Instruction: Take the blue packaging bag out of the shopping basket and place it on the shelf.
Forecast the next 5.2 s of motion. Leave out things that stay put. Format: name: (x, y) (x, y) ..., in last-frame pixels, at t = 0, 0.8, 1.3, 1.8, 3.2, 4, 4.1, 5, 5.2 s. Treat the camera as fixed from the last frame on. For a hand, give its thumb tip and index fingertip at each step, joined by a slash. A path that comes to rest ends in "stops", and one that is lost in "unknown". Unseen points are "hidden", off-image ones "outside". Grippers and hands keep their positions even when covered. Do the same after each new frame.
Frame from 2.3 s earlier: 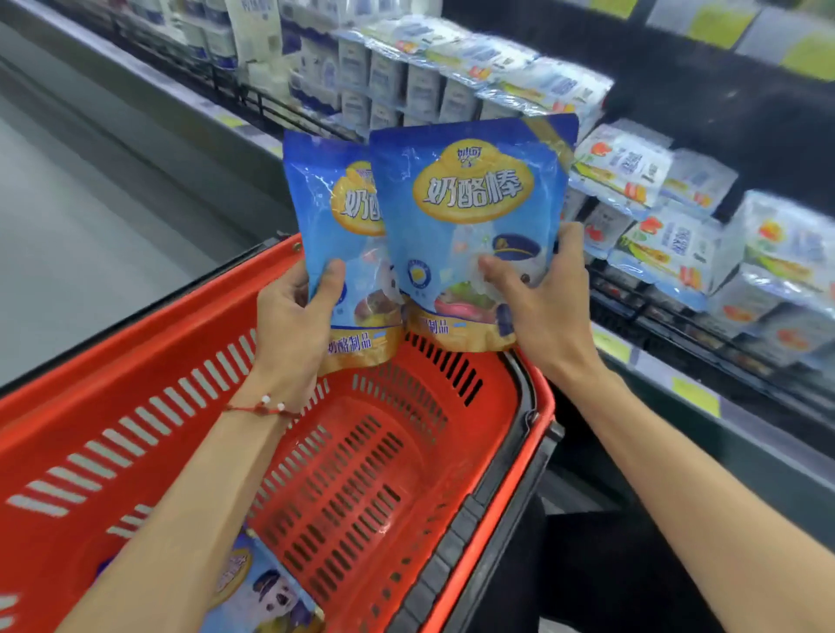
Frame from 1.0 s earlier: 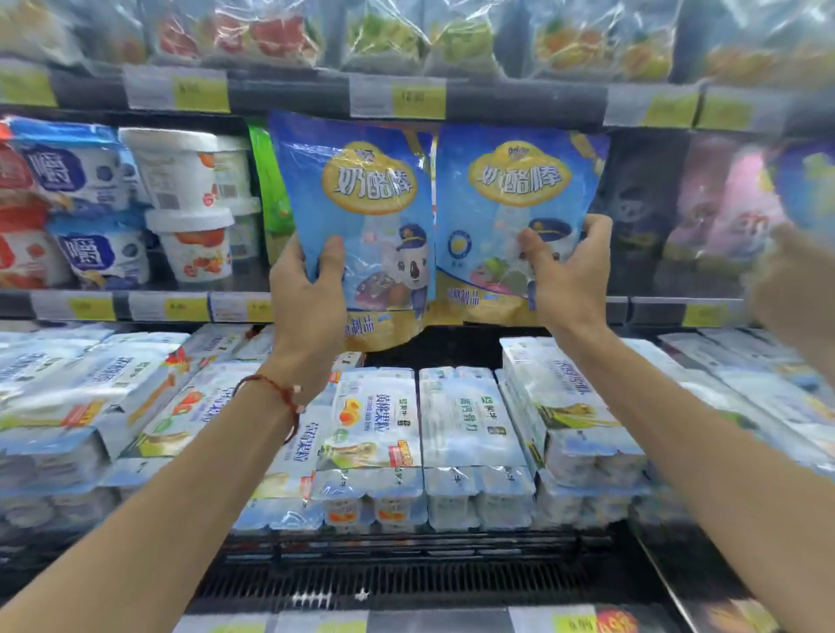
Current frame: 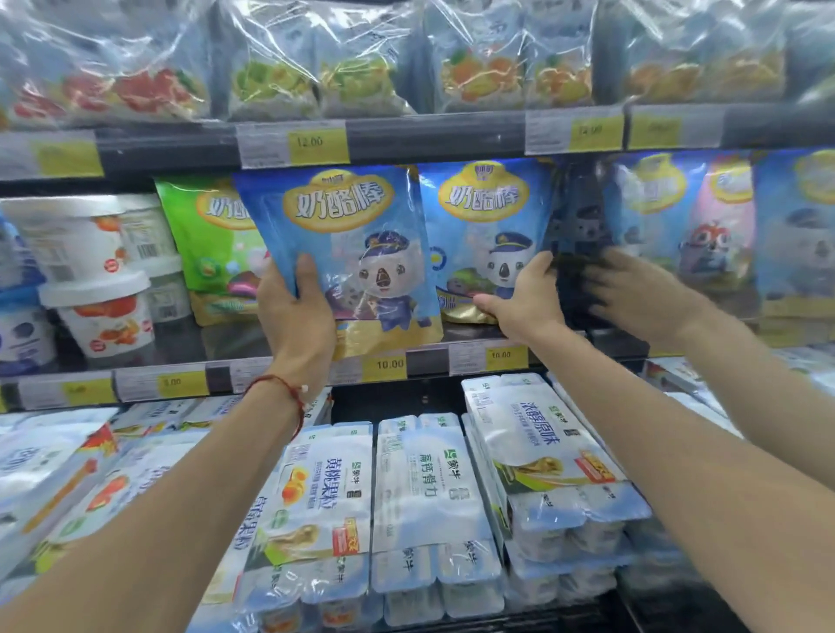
blue cheese stick bag: (483, 240) (474, 224) (480, 229) hidden hidden hidden hidden hidden hidden
blue cheese stick bag: (347, 258) (362, 249) (384, 250) (462, 237) stops
left hand: (297, 254)/(300, 247) (338, 256)/(335, 276) (385, 294)/(376, 284) (458, 284)/(444, 275) (187, 429)/(196, 405) unknown
right hand: (474, 296)/(533, 257) (462, 277)/(502, 253) (482, 296)/(512, 264) (509, 289)/(525, 276) (259, 403)/(244, 390) outside unknown

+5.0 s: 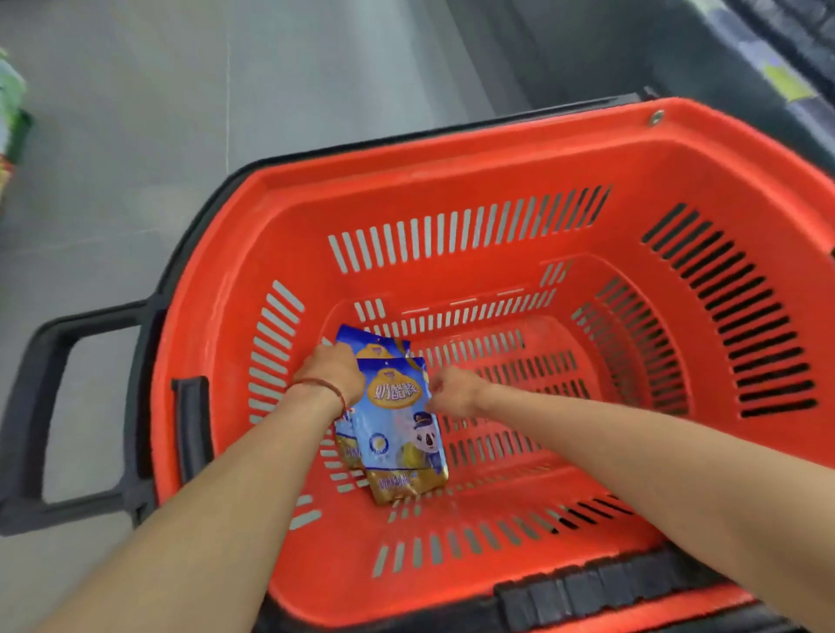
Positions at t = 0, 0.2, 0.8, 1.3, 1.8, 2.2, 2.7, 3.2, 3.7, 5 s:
blue cheese stick bag: (398, 428) (393, 428) (388, 431) (391, 424) (424, 411) (481, 364) (656, 292) outside hidden hidden
blue cheese stick bag: (355, 386) (347, 393) (352, 380) (354, 373) (369, 389) (410, 382) (546, 287) outside hidden hidden
left hand: (345, 375)/(338, 368) (340, 389)/(328, 376) (342, 402)/(326, 373) (355, 392)/(356, 367) (381, 397)/(366, 386) (401, 391)/(401, 377) (517, 290)/(527, 276) outside unknown
right hand: (432, 405)/(440, 408) (415, 424)/(426, 404) (403, 434)/(416, 424) (396, 420)/(404, 405) (432, 414)/(441, 410) (489, 365)/(487, 354) (662, 303)/(658, 271) outside unknown

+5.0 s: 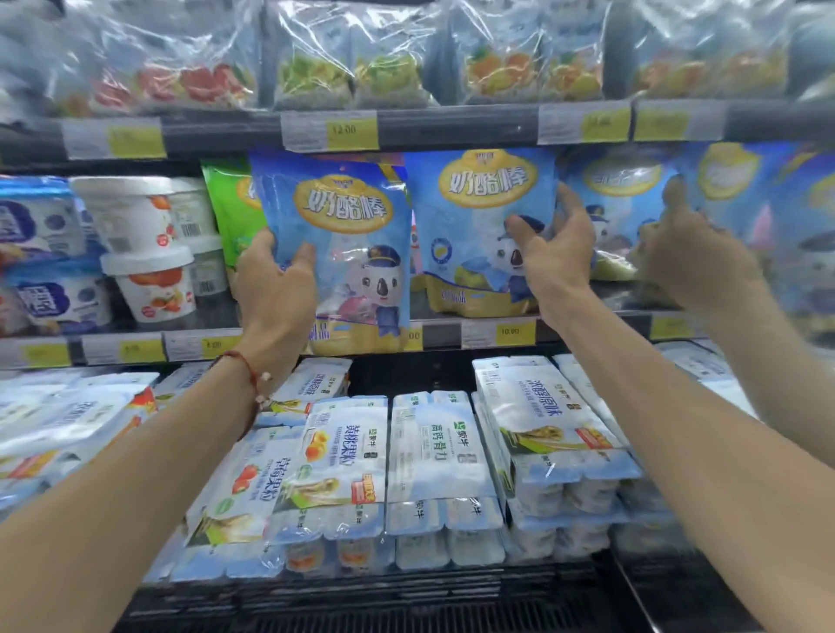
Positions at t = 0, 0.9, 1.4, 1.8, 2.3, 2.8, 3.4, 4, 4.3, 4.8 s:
blue cheese stick bag: (483, 232) (480, 236) (499, 224) (535, 217) (535, 217) hidden hidden hidden hidden hidden
blue cheese stick bag: (339, 253) (354, 245) (394, 243) (443, 235) (474, 233) stops
left hand: (310, 235)/(305, 241) (317, 226)/(317, 224) (359, 224)/(360, 216) (413, 215)/(415, 211) (462, 252)/(441, 223) (446, 291)/(445, 277) (426, 293)/(427, 285) (425, 280)/(424, 272) (428, 247)/(426, 249) (411, 218)/(414, 217)
right hand: (517, 226)/(549, 193) (476, 292)/(519, 249) (483, 279)/(534, 245) (534, 284)/(535, 277) (531, 280)/(526, 283) (535, 285)/(537, 282) (546, 295)/(545, 286) (546, 276)/(538, 266) (547, 247)/(536, 248) (547, 224)/(540, 222)

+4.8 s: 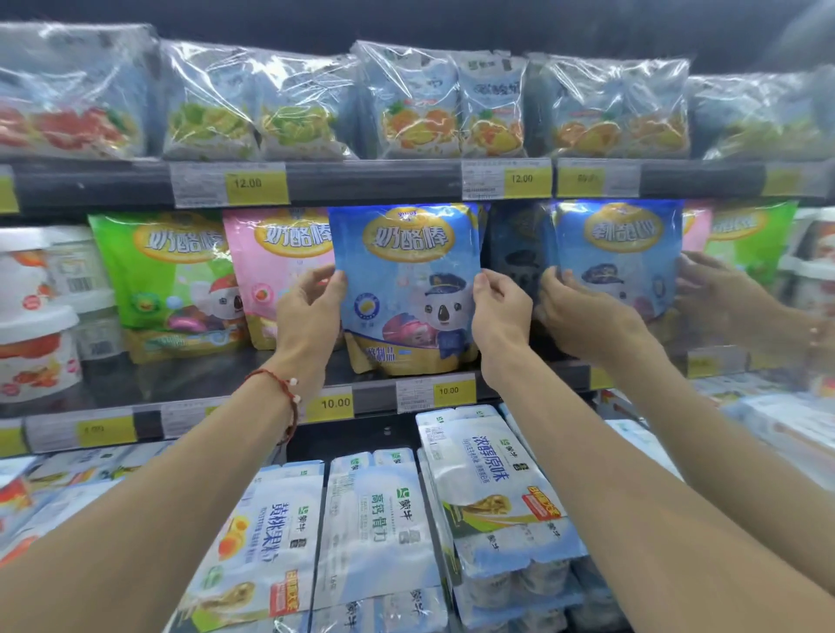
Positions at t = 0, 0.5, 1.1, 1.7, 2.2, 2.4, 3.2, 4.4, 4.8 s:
pink cheese stick bag: (279, 271) (279, 271) (279, 271) (279, 271) (279, 271) (279, 271) (254, 286) (260, 289) (279, 281)
left hand: (337, 271)/(341, 270) (336, 270)/(341, 263) (389, 335)/(361, 289) (390, 353)/(364, 314) (269, 344)/(251, 323) (269, 338)/(252, 323) (227, 341)/(223, 336) (267, 322)/(219, 294) (298, 326)/(231, 285)
right hand: (482, 274)/(476, 272) (488, 262)/(482, 261) (475, 283)/(474, 279) (463, 347)/(471, 320) (341, 354)/(334, 341) (347, 358)/(337, 343) (329, 338)/(339, 327) (344, 302)/(348, 286) (342, 318)/(341, 301)

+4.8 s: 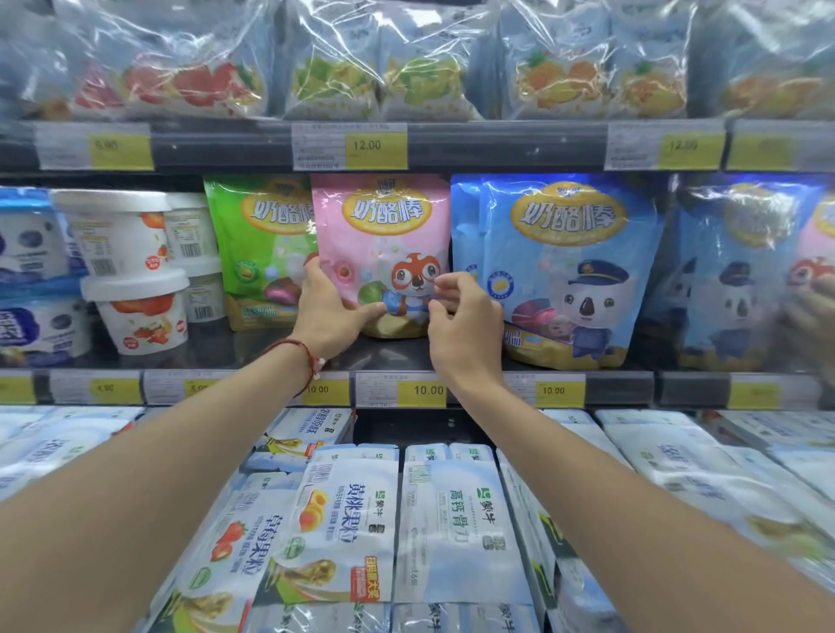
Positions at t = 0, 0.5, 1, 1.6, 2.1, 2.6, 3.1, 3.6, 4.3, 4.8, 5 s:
green cheese stick bag: (264, 251) (264, 251) (254, 255) (255, 257) (257, 271) (257, 274) (253, 270) (268, 273) (266, 271) (263, 267) (259, 269)
left hand: (389, 305)/(325, 259) (256, 301)/(212, 279) (200, 306)/(206, 303) (182, 306)/(181, 300) (181, 290)/(177, 255) (169, 260)/(180, 265) (155, 242)/(172, 239) (167, 225)/(195, 232) (200, 273)/(196, 237) (273, 304)/(206, 246) (286, 325)/(183, 246)
right hand: (436, 300)/(436, 282) (334, 313)/(333, 306) (319, 320)/(332, 306) (326, 313)/(335, 315) (325, 257)/(310, 275) (323, 238)/(314, 260) (333, 225)/(323, 238) (344, 219)/(332, 235) (298, 307)/(316, 262) (304, 316)/(327, 279) (301, 331)/(326, 288)

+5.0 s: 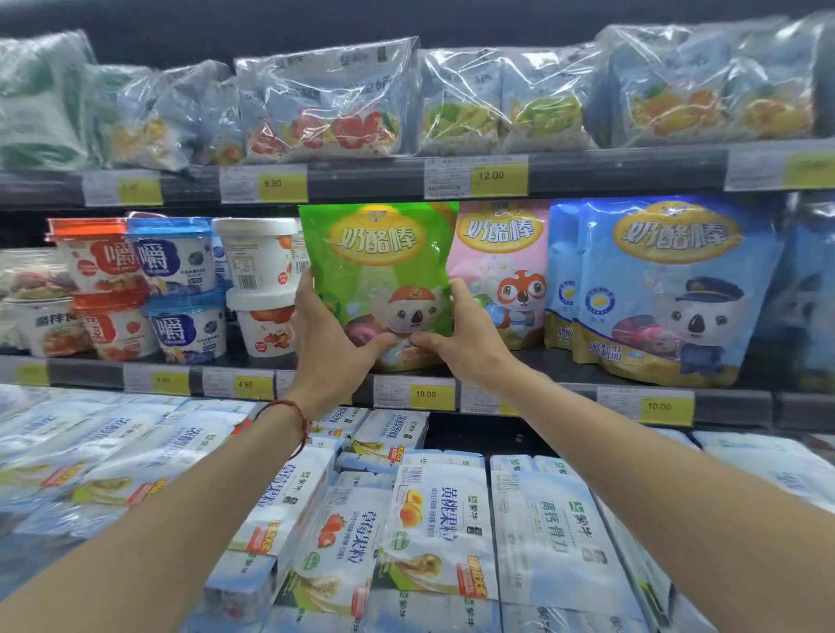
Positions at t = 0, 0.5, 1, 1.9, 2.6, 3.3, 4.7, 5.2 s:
blue cheese stick bag: (672, 290) (672, 290) (672, 290) (672, 290) (672, 290) (670, 283) (607, 265) (600, 259)
pink cheese stick bag: (498, 271) (495, 268) (495, 266) (482, 258) (485, 263) (490, 263) (484, 259) (479, 257)
green cheese stick bag: (382, 285) (376, 277) (379, 272) (375, 261) stops
left hand: (398, 335)/(317, 265) (412, 328)/(318, 257) (414, 328)/(361, 243) (408, 315)/(367, 244) (417, 317)/(387, 256) (553, 329)/(536, 281) (521, 321)/(511, 260) (504, 312)/(483, 257)
right hand: (408, 341)/(429, 302) (487, 338)/(476, 282) (481, 337)/(472, 263) (480, 314)/(467, 257) (485, 316)/(459, 287) (609, 340)/(669, 262) (579, 317)/(603, 252) (569, 310)/(596, 248)

